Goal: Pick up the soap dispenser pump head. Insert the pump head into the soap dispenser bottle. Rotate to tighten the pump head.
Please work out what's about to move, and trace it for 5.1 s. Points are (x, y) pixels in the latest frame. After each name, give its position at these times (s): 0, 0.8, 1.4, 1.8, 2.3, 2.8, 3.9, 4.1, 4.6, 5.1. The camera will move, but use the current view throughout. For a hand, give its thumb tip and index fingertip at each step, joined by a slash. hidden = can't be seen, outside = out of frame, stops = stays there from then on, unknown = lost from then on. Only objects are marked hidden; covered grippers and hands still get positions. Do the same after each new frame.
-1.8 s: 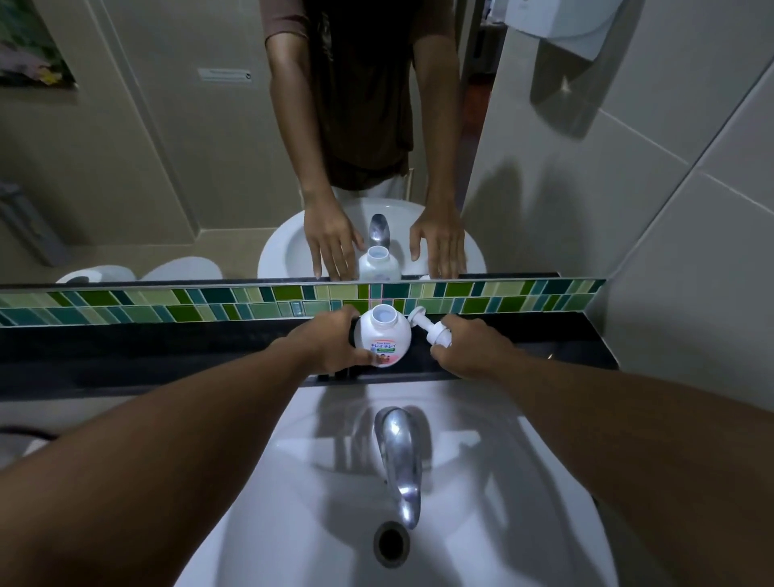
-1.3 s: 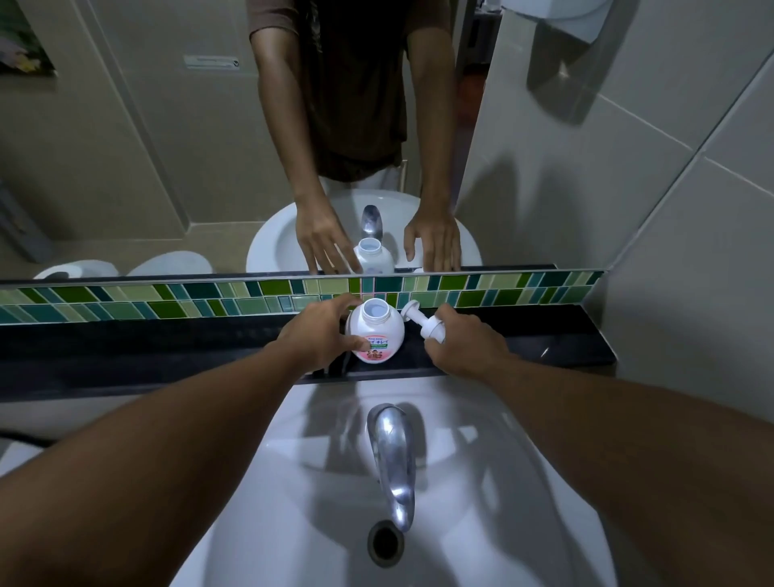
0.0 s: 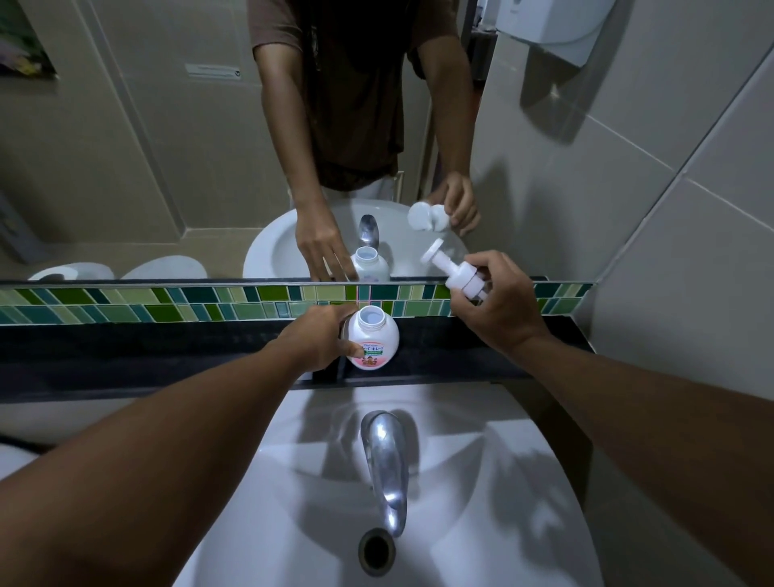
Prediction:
white soap pump head: (460, 275) (380, 251) (368, 297) stops
left hand: (363, 355)/(365, 310) (362, 353)/(362, 310) (362, 352)/(362, 314) (364, 354)/(364, 310) (362, 353)/(363, 315) (361, 354)/(362, 321) (361, 354)/(361, 320) (362, 354)/(361, 321) (362, 353)/(357, 332) (362, 356)/(361, 322)
right hand: (458, 289)/(470, 266) (372, 276)/(381, 253) (365, 323)/(373, 300) (363, 328)/(377, 310) (368, 330)/(380, 310) (351, 329)/(377, 290) (375, 332)/(390, 289) (375, 333)/(370, 305) (341, 317)/(390, 310) (373, 323)/(366, 301)

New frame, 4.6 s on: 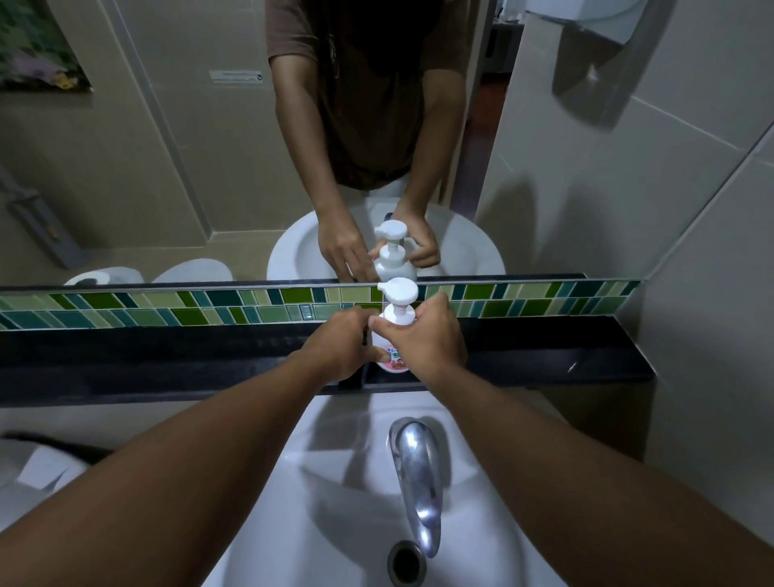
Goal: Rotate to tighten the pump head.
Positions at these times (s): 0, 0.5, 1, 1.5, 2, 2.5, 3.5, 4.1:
right hand: (368, 320)/(419, 313) (401, 327)/(393, 304) (366, 311)/(416, 314) (405, 325)/(402, 282) (367, 324)/(411, 315) (398, 318)/(406, 273) (390, 321)/(405, 316) (389, 321)/(401, 265)

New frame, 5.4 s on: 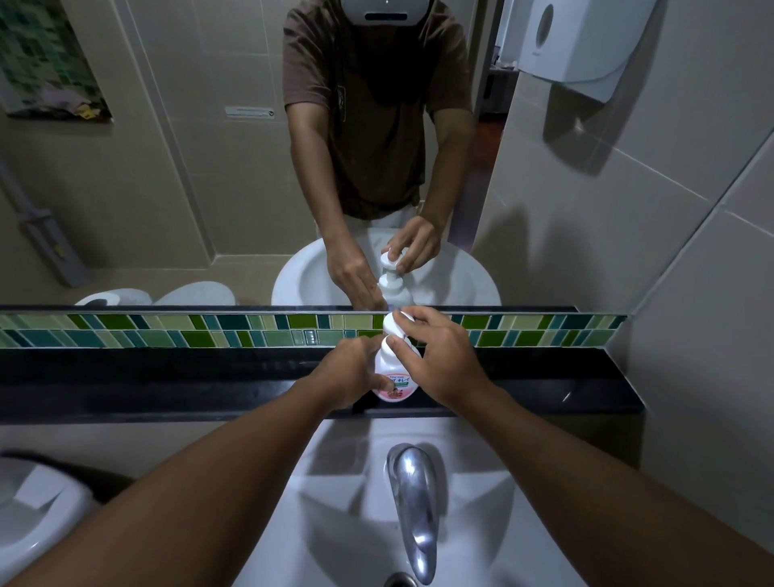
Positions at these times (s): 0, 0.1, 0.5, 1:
right hand: (395, 338)/(397, 315) (393, 338)/(397, 315) (395, 342)/(412, 306) (413, 376)/(421, 346)

